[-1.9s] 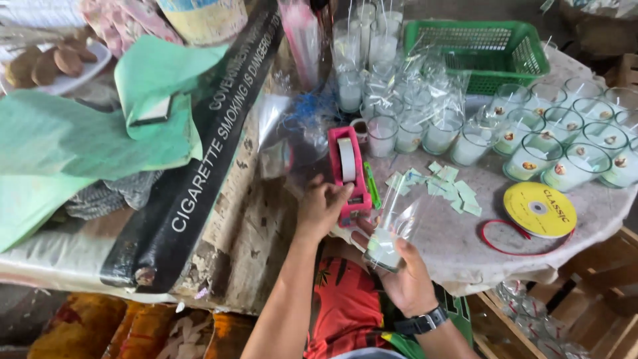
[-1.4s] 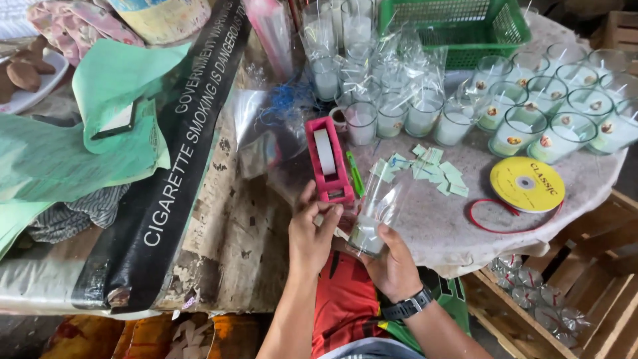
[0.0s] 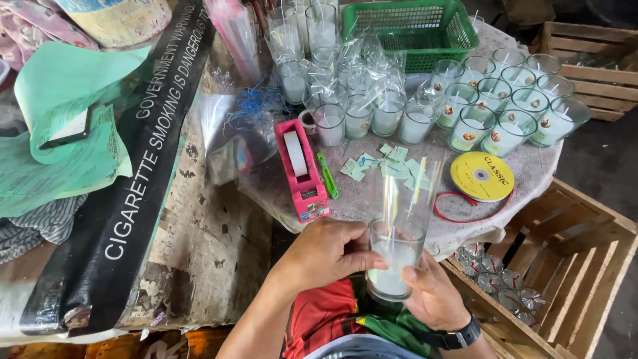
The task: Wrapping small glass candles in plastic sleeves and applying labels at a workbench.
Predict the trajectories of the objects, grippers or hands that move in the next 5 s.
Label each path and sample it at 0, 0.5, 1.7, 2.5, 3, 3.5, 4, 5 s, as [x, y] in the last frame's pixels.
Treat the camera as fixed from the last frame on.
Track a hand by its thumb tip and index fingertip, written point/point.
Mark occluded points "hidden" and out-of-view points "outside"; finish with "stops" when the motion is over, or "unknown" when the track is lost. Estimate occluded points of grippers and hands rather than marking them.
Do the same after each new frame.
glass candle in clear plastic sleeve: [393, 259] [392, 259] [411, 234] [392, 201] [392, 201] [392, 201] [392, 201] [396, 194]
left hand: [385, 263]/[353, 256] [385, 263]/[353, 254] [413, 259]/[393, 214] [297, 211]/[288, 214] [302, 183]/[306, 188] [305, 222]/[300, 223] [333, 227]/[335, 227] [397, 196]/[398, 189]
right hand: [404, 271]/[381, 227] [403, 263]/[383, 221] [438, 232]/[428, 206] [399, 218]/[407, 194] [319, 204]/[317, 184] [321, 203]/[321, 185] [374, 210]/[414, 178] [392, 204]/[412, 162]

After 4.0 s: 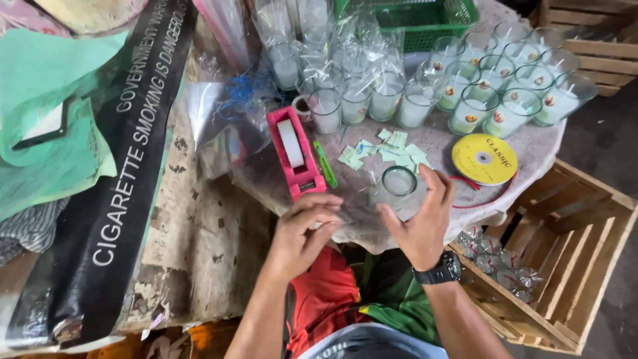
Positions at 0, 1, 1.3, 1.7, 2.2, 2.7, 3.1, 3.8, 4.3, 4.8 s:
left hand: [338, 222]/[339, 222] [404, 186]/[405, 179] [410, 181]/[412, 177] [416, 184]/[412, 183] [405, 155]/[402, 157] [401, 158]/[399, 164] [408, 178]/[406, 160] [339, 183]/[330, 171] [300, 168]/[303, 169] [323, 218]/[327, 218]
right hand: [380, 202]/[422, 167] [397, 195]/[418, 150] [396, 195]/[407, 155] [396, 196]/[407, 159] [393, 199]/[408, 162] [390, 199]/[405, 161] [395, 199]/[403, 158] [397, 207]/[435, 169] [319, 200]/[318, 177] [319, 197]/[319, 178]

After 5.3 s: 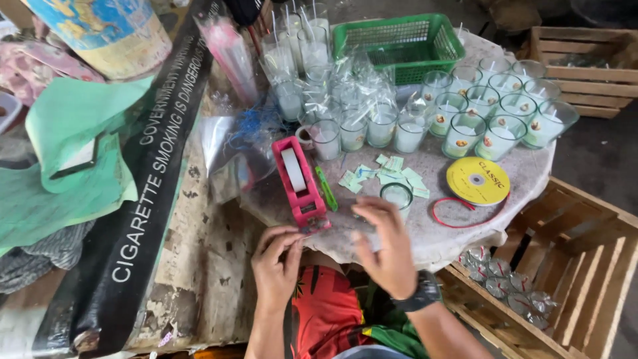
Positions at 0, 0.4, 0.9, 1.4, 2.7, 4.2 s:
left hand: [297, 240]/[301, 236] [383, 234]/[386, 233] [382, 210]/[388, 210] [389, 209]/[393, 207] [390, 178]/[384, 180] [406, 256]/[395, 199]
right hand: [355, 231]/[355, 210] [408, 224]/[401, 189] [386, 227]/[399, 186] [386, 226]/[391, 194] [384, 215]/[398, 193] [385, 220]/[386, 184]

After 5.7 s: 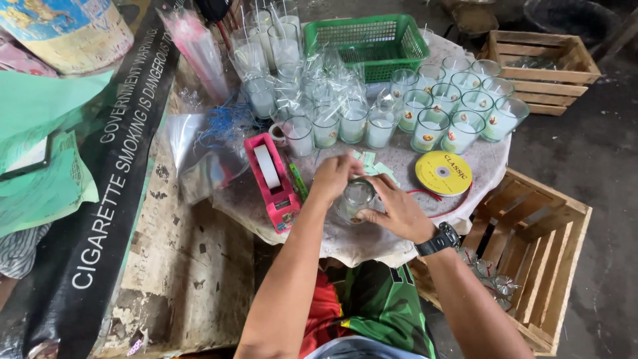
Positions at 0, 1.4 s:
glass candle in clear plastic sleeve: [356, 199] [398, 177]
left hand: [352, 156]/[366, 170] [394, 195]/[389, 166]
right hand: [356, 215]/[359, 178] [427, 166]/[393, 171]

